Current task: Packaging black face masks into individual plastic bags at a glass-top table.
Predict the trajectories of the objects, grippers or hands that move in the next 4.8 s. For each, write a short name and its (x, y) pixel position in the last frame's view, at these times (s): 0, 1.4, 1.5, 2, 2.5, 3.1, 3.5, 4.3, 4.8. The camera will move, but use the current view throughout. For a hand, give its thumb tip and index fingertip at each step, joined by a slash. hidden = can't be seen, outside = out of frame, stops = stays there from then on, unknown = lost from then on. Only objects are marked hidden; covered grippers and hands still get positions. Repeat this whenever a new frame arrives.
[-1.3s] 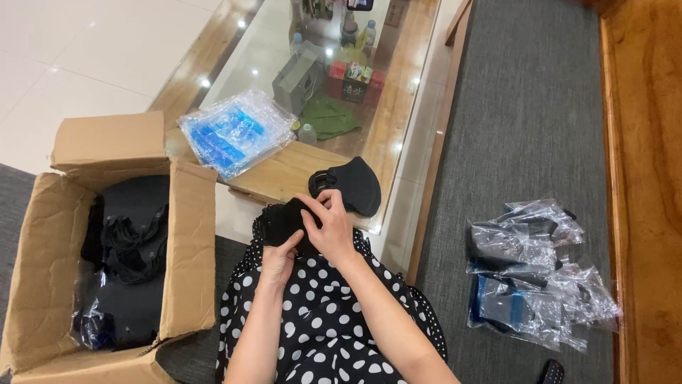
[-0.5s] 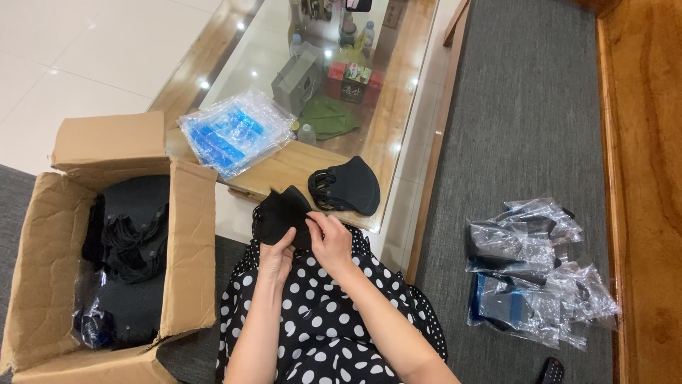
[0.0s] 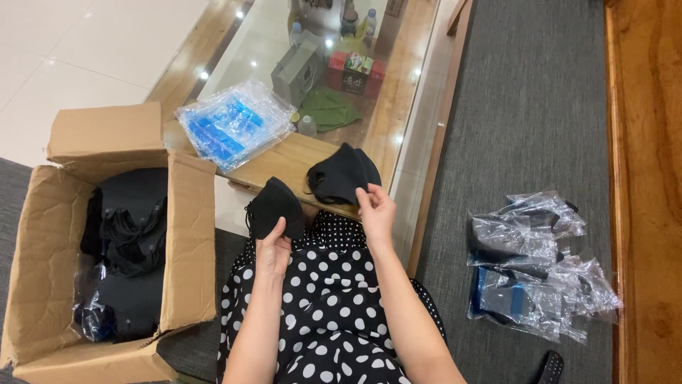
black face mask: hidden hidden hidden hidden hidden (284, 217) (339, 174) (346, 176) (345, 178)
left hand: (282, 218)/(271, 210) (284, 220)/(276, 210) (287, 220)/(278, 210) (298, 225)/(288, 215) (288, 218)/(280, 213) (288, 223)/(279, 215) (280, 224)/(272, 215) stops
right hand: (360, 191)/(362, 187) (356, 193)/(363, 181) (349, 192)/(353, 178) (298, 207)/(293, 189) (293, 220)/(294, 212) (308, 211)/(304, 208) (356, 190)/(361, 183) (360, 191)/(363, 179) (361, 193)/(363, 179)

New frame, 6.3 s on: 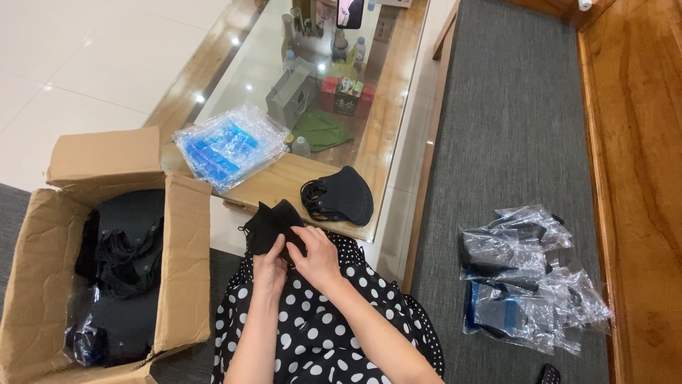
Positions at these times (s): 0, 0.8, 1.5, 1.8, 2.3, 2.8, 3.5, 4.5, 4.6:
black face mask: (286, 221) (306, 198) (342, 191) (343, 192) stops
black face mask: hidden hidden hidden hidden hidden hidden hidden (300, 202) (317, 189)
left hand: (282, 236)/(274, 228) (280, 238)/(272, 230) (280, 239)/(271, 230) (279, 239)/(272, 230) (282, 242)/(275, 232) (286, 238)/(278, 227) (294, 243)/(283, 231) (278, 238)/(273, 236) (278, 237)/(272, 246)
right hand: (289, 241)/(292, 230) (327, 211)/(328, 206) (359, 208)/(365, 194) (358, 207)/(360, 196) (365, 210)/(367, 197) (309, 223)/(307, 210) (293, 229)/(294, 226) (323, 213)/(324, 205) (338, 206)/(343, 198)

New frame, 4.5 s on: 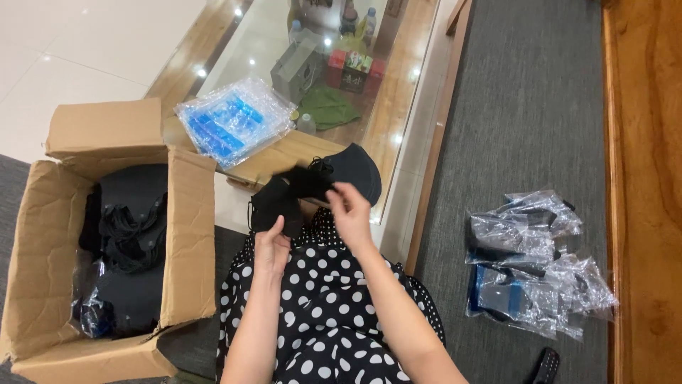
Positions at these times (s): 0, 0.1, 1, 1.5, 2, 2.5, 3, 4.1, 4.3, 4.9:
handful of black face masks: (274, 208) (275, 208) (277, 209) (280, 211) (289, 214) (284, 214) (276, 209) (282, 210) (283, 211) (290, 215)
black face mask: (307, 181) (325, 169) (350, 174) (349, 177) (355, 176) (355, 176) (355, 176) hidden hidden hidden
black face mask: hidden hidden hidden hidden hidden hidden (291, 203) (349, 174) (348, 174) (354, 177)
left hand: (284, 217)/(279, 215) (284, 217)/(277, 225) (282, 225)/(277, 220) (286, 219)/(281, 221) (300, 224)/(294, 214) (296, 224)/(289, 215) (290, 219)/(285, 212) (287, 223)/(281, 215) (287, 225)/(280, 227) (297, 224)/(290, 213)
right hand: (330, 194)/(331, 185) (345, 187)/(351, 179) (361, 188)/(366, 175) (361, 191)/(366, 178) (311, 202)/(313, 183) (300, 215)/(303, 209) (306, 214)/(305, 209) (360, 191)/(367, 177) (360, 191)/(368, 177) (316, 203)/(326, 179)

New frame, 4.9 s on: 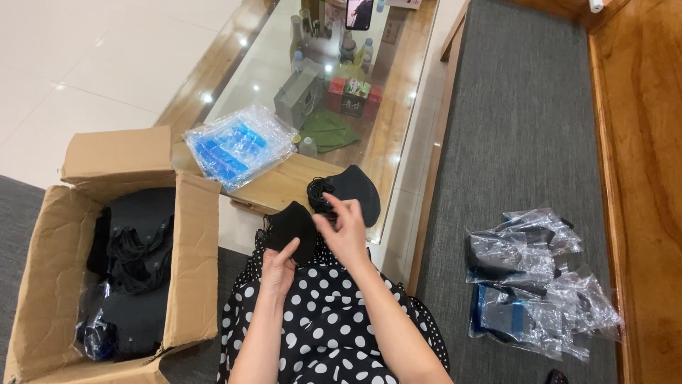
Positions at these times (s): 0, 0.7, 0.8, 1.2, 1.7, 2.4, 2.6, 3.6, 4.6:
black face mask: hidden hidden hidden (290, 220) (299, 211) (345, 194) stops
right hand: (314, 219)/(324, 195) (300, 224)/(305, 217) (300, 225)/(306, 220) (297, 242)/(301, 241) (322, 219)/(325, 214) (363, 210)/(375, 195) (361, 211)/(368, 197) (353, 208)/(360, 194) (301, 230)/(299, 220)

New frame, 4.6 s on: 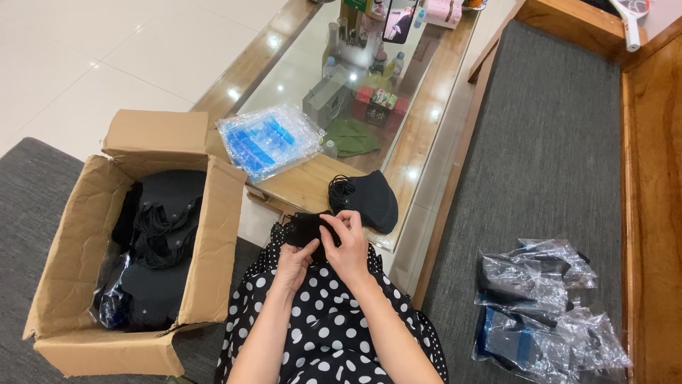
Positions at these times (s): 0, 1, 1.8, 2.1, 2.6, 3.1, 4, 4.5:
handful of black face masks: (304, 230) (301, 221) (299, 223) (300, 222) (305, 225) (296, 212) (317, 216) (295, 206)
black face mask: hidden (314, 217) (365, 195) (365, 195) (366, 193) (368, 187) (374, 178) (374, 178)
left hand: (320, 240)/(314, 232) (309, 237)/(302, 228) (302, 235)/(297, 227) (304, 233)/(300, 226) (307, 237)/(304, 227) (295, 226)/(290, 231) (319, 234)/(319, 248) (299, 230)/(302, 238)
right hand: (322, 227)/(321, 217) (326, 231)/(326, 226) (383, 209)/(390, 199) (383, 209)/(391, 196) (380, 208)/(380, 193) (380, 206)/(381, 192) (339, 215)/(342, 190) (314, 221)/(311, 210)

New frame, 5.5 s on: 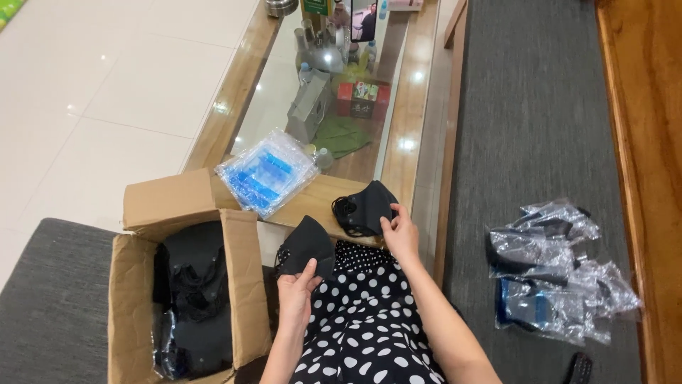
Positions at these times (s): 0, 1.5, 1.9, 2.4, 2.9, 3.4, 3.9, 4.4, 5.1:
stack of black face masks: (364, 211) (364, 211) (364, 211) (364, 211) (367, 221) (370, 219) (370, 219) (373, 223) (376, 224)
handful of black face masks: (307, 249) (325, 235) (328, 236) (370, 208) hidden hidden hidden hidden hidden
left hand: (311, 264)/(311, 279) (327, 252)/(331, 253) (320, 255)/(309, 246) (313, 255)/(302, 243) (361, 230)/(353, 203) (362, 231)/(366, 197) (359, 233)/(371, 194) (357, 230)/(380, 206) (359, 230)/(383, 205)
right hand: (385, 221)/(392, 207) (354, 242)/(351, 237) (353, 240)/(353, 229) (384, 219)/(395, 209) (374, 232)/(392, 217) (370, 234)/(381, 209) (375, 233)/(378, 209) (378, 235)/(379, 215) (377, 236)/(379, 215)

